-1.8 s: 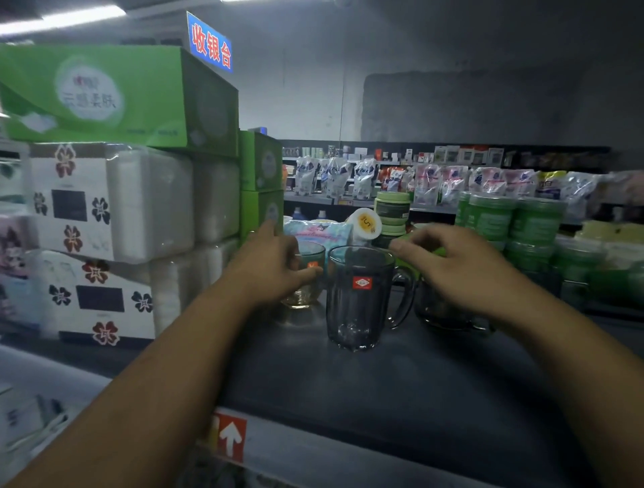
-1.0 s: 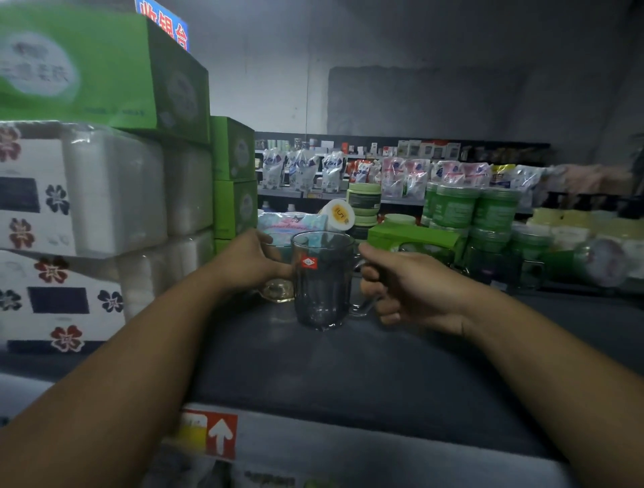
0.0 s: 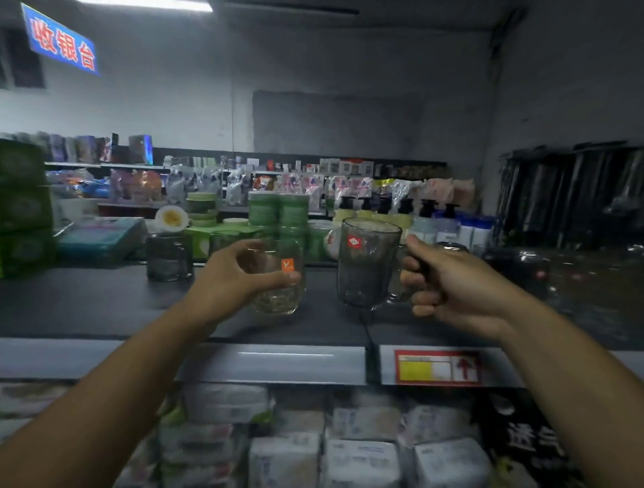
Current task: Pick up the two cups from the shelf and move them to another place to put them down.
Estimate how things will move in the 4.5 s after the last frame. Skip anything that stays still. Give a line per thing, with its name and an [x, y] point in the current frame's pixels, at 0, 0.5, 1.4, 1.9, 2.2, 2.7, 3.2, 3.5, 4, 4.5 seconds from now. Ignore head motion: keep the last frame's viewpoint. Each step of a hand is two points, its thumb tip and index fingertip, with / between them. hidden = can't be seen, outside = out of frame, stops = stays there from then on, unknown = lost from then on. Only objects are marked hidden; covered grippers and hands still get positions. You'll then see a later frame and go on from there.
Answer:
small amber glass cup: [277, 279] [383, 276] stops
tall smoky glass mug with red label: [367, 264] [466, 287] [457, 292] [465, 292] [465, 292] [567, 279] outside outside outside outside
left hand: [302, 281]/[277, 247] [421, 274]/[370, 259] [386, 285]/[354, 261] [388, 280]/[357, 257] [384, 274]/[355, 257] [567, 273]/[534, 258] outside outside outside outside
right hand: [403, 235]/[414, 265] [498, 254]/[517, 283] [493, 268]/[492, 282] [494, 265]/[511, 286] [494, 265]/[513, 285] [596, 251]/[624, 274] outside outside outside outside

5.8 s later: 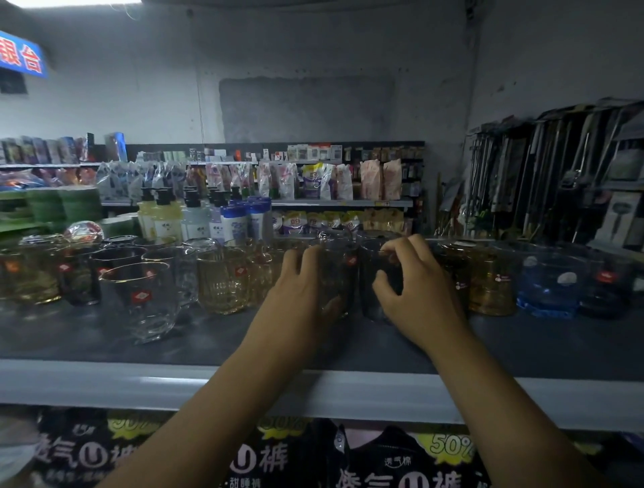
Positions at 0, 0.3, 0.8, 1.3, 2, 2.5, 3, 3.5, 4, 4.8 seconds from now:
wide dark glass mug: outside outside outside outside outside outside outside outside outside [192, 325]
left hand: [339, 300]/[326, 251] [315, 316]/[309, 284] [13, 323]/[32, 281] outside outside outside outside outside outside [96, 306]/[38, 380]
right hand: [378, 270]/[382, 254] [371, 267]/[380, 245] [68, 292]/[93, 252] outside outside outside outside outside outside outside

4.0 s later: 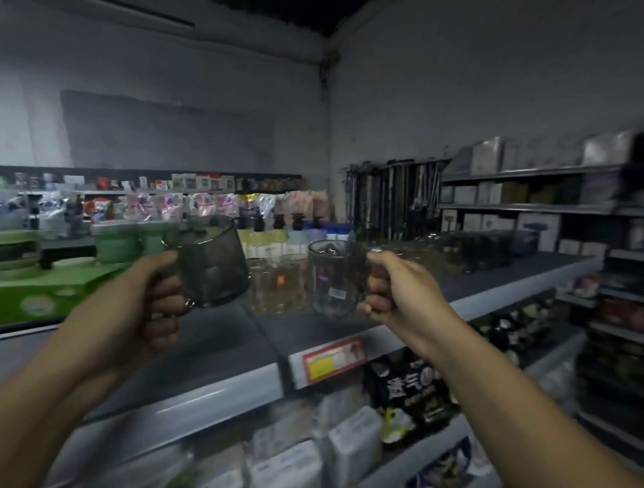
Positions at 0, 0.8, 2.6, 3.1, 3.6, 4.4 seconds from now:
wide dark glass mug: [212, 262] [530, 256] hidden hidden [556, 246] [583, 235]
small rounded grey glass mug: [336, 278] [610, 270] [527, 236] [521, 238] [520, 238] hidden
left hand: [178, 252]/[147, 296] [517, 251]/[520, 280] unknown
right hand: [368, 255]/[372, 273] [636, 258]/[615, 267] [527, 229]/[539, 231] [519, 230]/[533, 232] [531, 232]/[527, 230] [581, 245]/[560, 230]

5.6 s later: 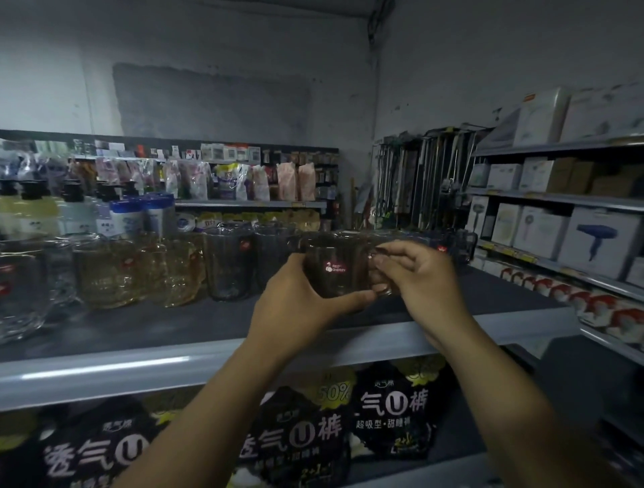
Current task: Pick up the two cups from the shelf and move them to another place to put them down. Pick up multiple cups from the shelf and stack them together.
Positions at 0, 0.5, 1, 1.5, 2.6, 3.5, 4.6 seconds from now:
wide dark glass mug: [335, 274] [336, 278] [337, 284] [320, 293] stops
small rounded grey glass mug: hidden hidden hidden hidden [476, 239] [472, 237] [456, 247]
left hand: [375, 297]/[329, 262] [355, 301]/[322, 262] [365, 298]/[322, 269] [451, 247]/[431, 227] [477, 237]/[459, 221] [454, 234]/[420, 222] [445, 219]/[418, 204]
right hand: [378, 260]/[375, 250] [373, 267]/[368, 260] [369, 271]/[364, 267] [436, 257]/[437, 242] [474, 249]/[471, 235] [472, 246]/[455, 223] [450, 260]/[458, 235]

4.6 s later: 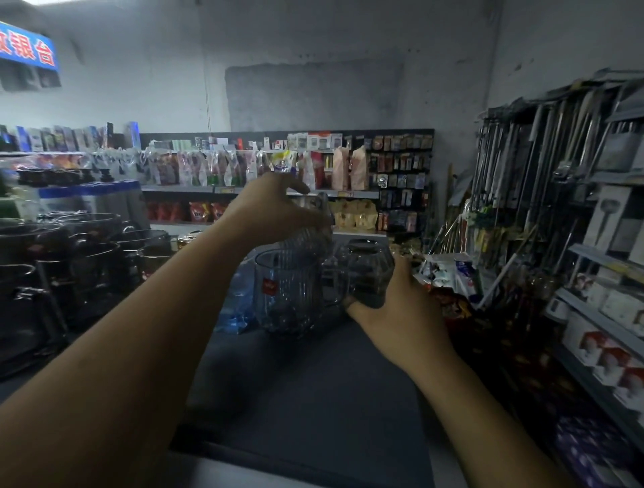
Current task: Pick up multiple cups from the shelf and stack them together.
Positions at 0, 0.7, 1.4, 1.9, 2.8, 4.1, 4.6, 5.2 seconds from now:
ribbed grey glass mug with red label: [308, 226] [294, 183] [314, 233] [313, 255] hidden hidden hidden [295, 259]
ribbed grey glass mug with red label: [288, 292] [288, 292] [288, 292] [288, 292] [288, 292] [292, 294] [304, 235] [311, 291]
left hand: [334, 222]/[313, 196] [280, 168]/[284, 156] [268, 211]/[262, 220] [277, 209]/[270, 220] [309, 238]/[313, 238] [280, 286]/[286, 285] [246, 231]/[261, 241] [221, 244]/[229, 247]
right hand: [340, 296]/[390, 252] [293, 150]/[303, 183] [281, 227]/[312, 205] [284, 249]/[300, 245] [346, 260]/[370, 231] [275, 313]/[297, 314] [275, 244]/[305, 229] [259, 285]/[298, 231]

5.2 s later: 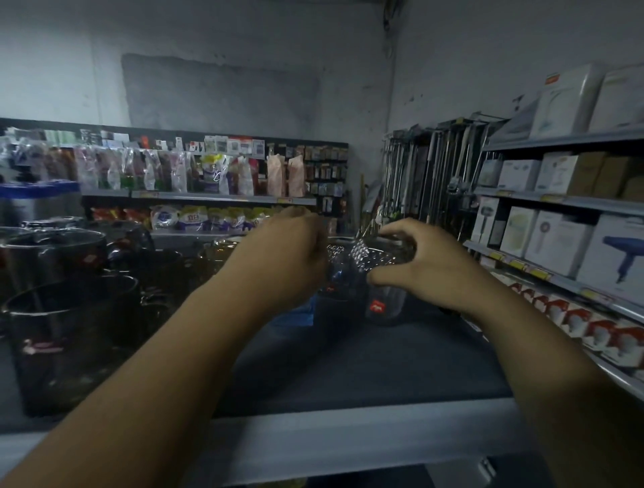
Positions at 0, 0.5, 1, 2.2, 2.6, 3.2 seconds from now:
ribbed grey glass mug with red label: [382, 281] [364, 293] [363, 288] [356, 288] stops
blue glass tumbler: hidden hidden [297, 258] [289, 187] [294, 220] [291, 249]
left hand: [322, 245]/[320, 247] [284, 240]/[295, 242] [328, 244]/[311, 244] unknown
right hand: [363, 276]/[374, 232] [343, 297]/[364, 250] [346, 304]/[367, 256] [281, 182]/[308, 170] [279, 218]/[297, 192] [278, 262]/[274, 237]

